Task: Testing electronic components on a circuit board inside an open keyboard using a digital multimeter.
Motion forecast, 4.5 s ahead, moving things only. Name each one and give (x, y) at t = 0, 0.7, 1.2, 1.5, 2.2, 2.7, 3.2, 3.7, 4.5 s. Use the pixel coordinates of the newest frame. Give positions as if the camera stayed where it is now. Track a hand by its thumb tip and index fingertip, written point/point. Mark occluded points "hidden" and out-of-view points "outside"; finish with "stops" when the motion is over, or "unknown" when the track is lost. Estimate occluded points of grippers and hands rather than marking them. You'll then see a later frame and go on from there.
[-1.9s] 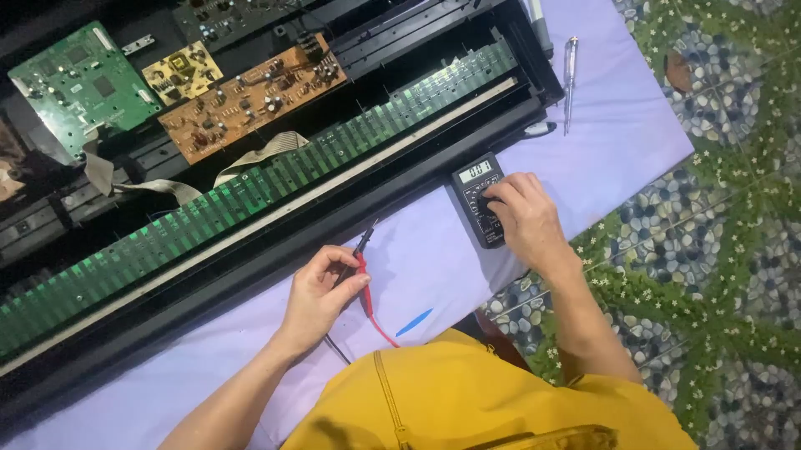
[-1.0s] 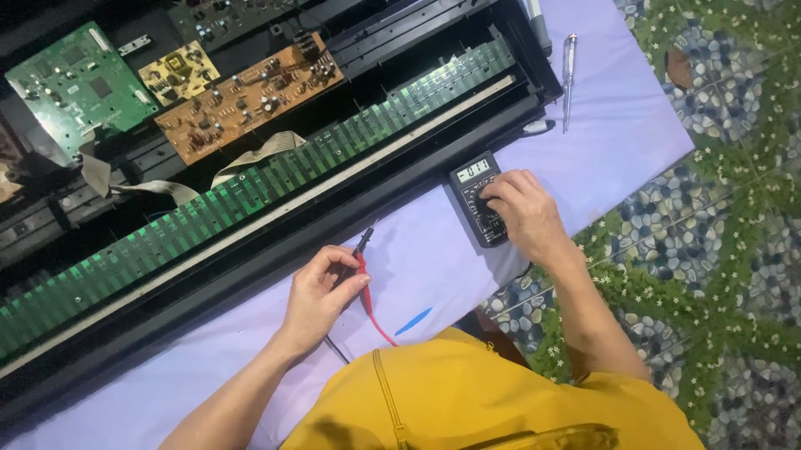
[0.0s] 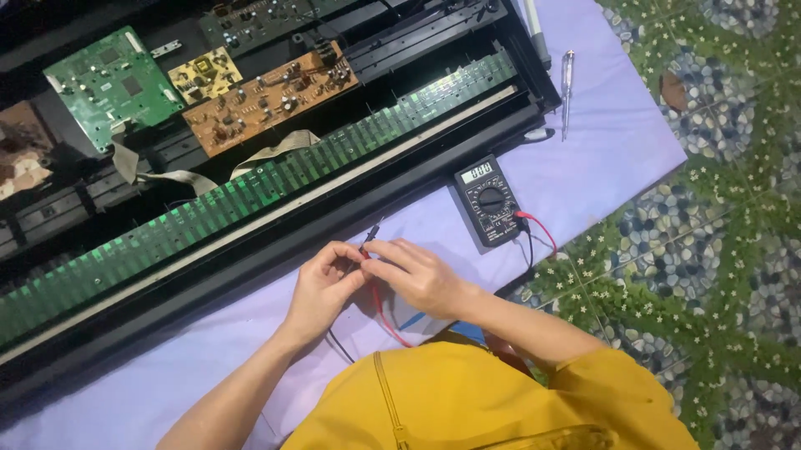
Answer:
red multimeter probe: (372, 278) (358, 262) (344, 214) (344, 206) (317, 198) (329, 222) (317, 219) stops
black multimeter probe: (363, 249) (315, 226) (287, 222) (286, 210) (280, 183) (308, 190) (305, 199) stops
left hand: (375, 278)/(366, 269) (319, 260)/(330, 227) (317, 210)/(304, 196) (304, 203)/(294, 194) (297, 195)/(297, 176) (323, 208)/(325, 194) stops
right hand: (379, 273)/(360, 260) (331, 253)/(320, 237) (319, 208)/(305, 184) (326, 201)/(317, 189) (298, 188)/(287, 168) (336, 208)/(316, 184) (495, 201)/(490, 200) (497, 200)/(497, 197) (494, 202)/(491, 201)

